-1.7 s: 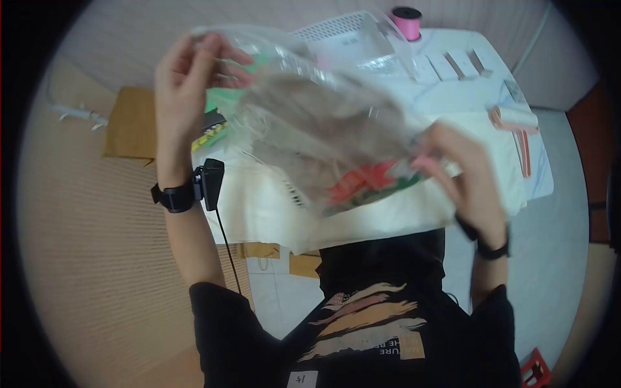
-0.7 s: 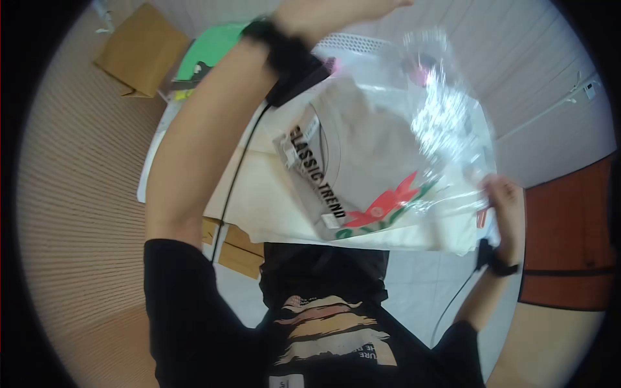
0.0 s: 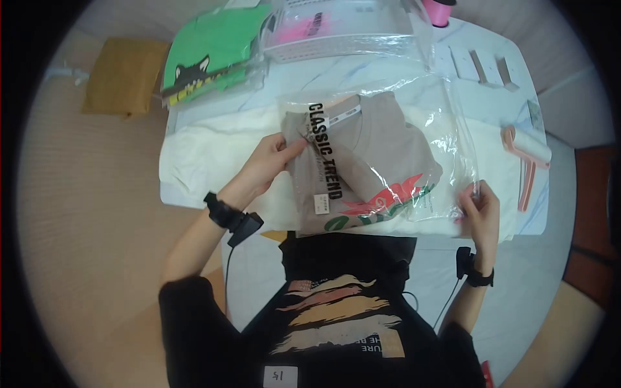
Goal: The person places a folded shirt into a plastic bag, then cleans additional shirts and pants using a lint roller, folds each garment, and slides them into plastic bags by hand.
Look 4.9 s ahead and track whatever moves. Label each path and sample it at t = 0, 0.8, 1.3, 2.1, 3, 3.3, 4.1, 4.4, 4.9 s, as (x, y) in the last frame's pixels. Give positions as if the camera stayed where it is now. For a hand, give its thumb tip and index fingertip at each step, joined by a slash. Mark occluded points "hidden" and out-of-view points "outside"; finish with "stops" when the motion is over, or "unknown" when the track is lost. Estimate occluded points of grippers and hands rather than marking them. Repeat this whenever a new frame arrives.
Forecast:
gray printed shirt in clear plastic bag: (369, 160) (250, 84) (315, 156) (223, 21) (221, 42) stops
pink lint roller: (527, 157) (527, 157) (527, 157) (527, 157) (527, 157) (525, 154) (178, 159) (270, 146) (471, 173)
left hand: (304, 144)/(307, 150) (78, 107)/(88, 62) (216, 141)/(233, 151) (123, 56)/(124, 52) (199, 164)/(196, 147) (196, 160)/(194, 144) (175, 174)/(171, 162) (179, 169)/(176, 158) (180, 170)/(178, 159)
right hand: (461, 192)/(466, 198) (367, 203)/(381, 170) (371, 174)/(372, 168) (227, 2)/outside (508, 182)/(524, 166) (524, 180)/(535, 177) (188, 156)/(187, 150) (295, 150)/(289, 141) (496, 191)/(494, 171)

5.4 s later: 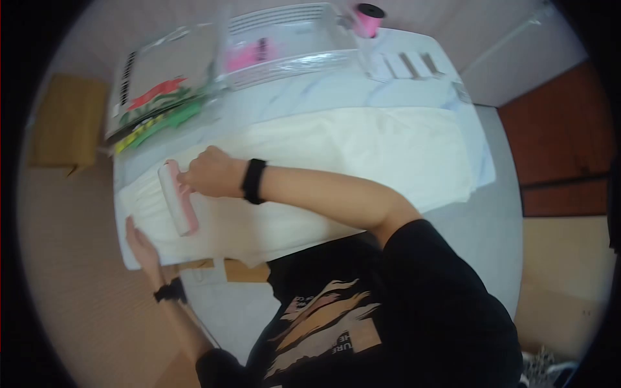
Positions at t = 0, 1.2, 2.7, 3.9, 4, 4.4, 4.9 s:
cream pants: (306, 170) (306, 170) (332, 175) (298, 187) (302, 188) (302, 187) (292, 94)
pink lint roller: (180, 196) (278, 226) (482, 140) (471, 107) stops
left hand: (136, 230)/(130, 218) (138, 228)/(131, 216) (127, 214)/(123, 203) (106, 218)/(106, 201) (118, 216)/(120, 195) (131, 212)/(134, 187) (49, 207)/(45, 184)
right hand: (198, 186)/(196, 180) (311, 219)/(286, 208) (496, 154)/(495, 146) (445, 128)/(445, 117) (444, 131)/(441, 118) (450, 141)/(443, 129) (524, 99)/(526, 95)

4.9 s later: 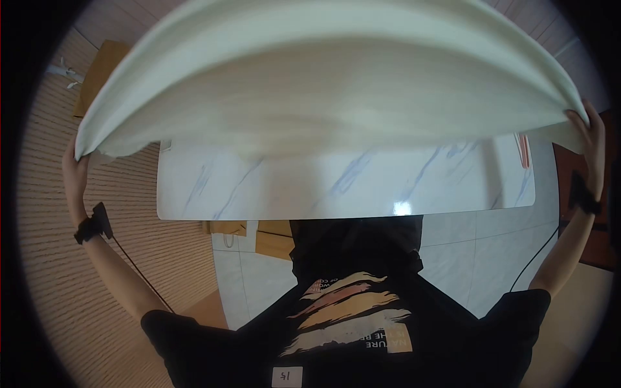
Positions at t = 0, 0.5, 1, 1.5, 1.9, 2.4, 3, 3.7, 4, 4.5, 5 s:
cream pants: (335, 78) (355, 161) (320, 162) (320, 162) (320, 162) (320, 162) (320, 162) (320, 162) (320, 162) (367, 170) (312, 166)
pink lint roller: (524, 150) (524, 150) (523, 120) (171, 163) (273, 123) (507, 163) (284, 188) (527, 127) (517, 112) (514, 117) (514, 117)
left hand: (92, 151)/(91, 132) (172, 209)/(174, 196) (169, 185)/(164, 176) (166, 194)/(164, 181) (166, 194)/(166, 183) (165, 194)/(164, 184) (169, 190)/(168, 181) (168, 192)/(167, 182) (167, 192)/(167, 182) (162, 194)/(162, 198) (159, 191)/(162, 199)
right hand: (569, 110)/(572, 107) (518, 207)/(522, 189) (532, 144)/(528, 130) (194, 155)/(175, 156) (311, 127)/(288, 119) (536, 174)/(525, 154) (316, 197)/(298, 188) (531, 154)/(533, 136) (523, 137)/(523, 119) (509, 191)/(512, 197) (516, 198)/(514, 205)

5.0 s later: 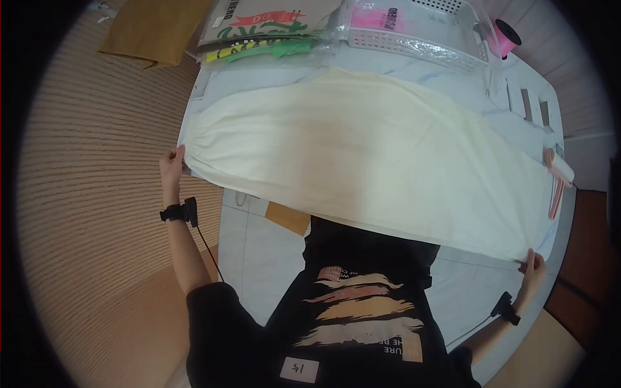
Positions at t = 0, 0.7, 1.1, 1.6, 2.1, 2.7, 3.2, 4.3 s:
cream pants: (359, 160) (379, 160) (353, 157) (319, 150) (309, 156) (287, 146) (294, 147) (305, 149)
left hand: (182, 146)/(184, 154) (191, 138)/(177, 134) (282, 182)/(288, 156) (305, 199)/(296, 167) (250, 217)/(242, 189) (220, 209)/(220, 205) (348, 221)/(357, 225) (269, 231)/(282, 231)
right hand: (532, 251)/(528, 256) (523, 252)/(526, 254) (509, 227)/(523, 218) (378, 183)/(353, 158) (312, 50)/(303, 47) (347, 90)/(343, 79) (383, 88)/(390, 82) (409, 129)/(404, 112)

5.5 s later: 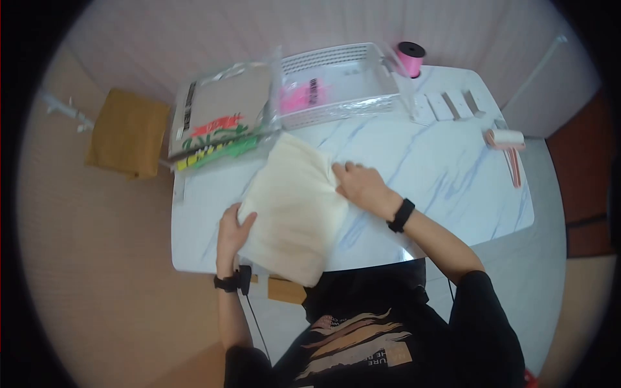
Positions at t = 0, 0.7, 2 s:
cream pants: (293, 209) (393, 219) (393, 219)
empty clear plastic bag with black lettering: (338, 89) (348, 87) (260, 231)
left hand: (252, 214)/(242, 204) (370, 113)/(375, 91) (295, 268)/(296, 266)
right hand: (341, 188)/(344, 168) (443, 242)/(452, 219) (305, 280)/(313, 278)

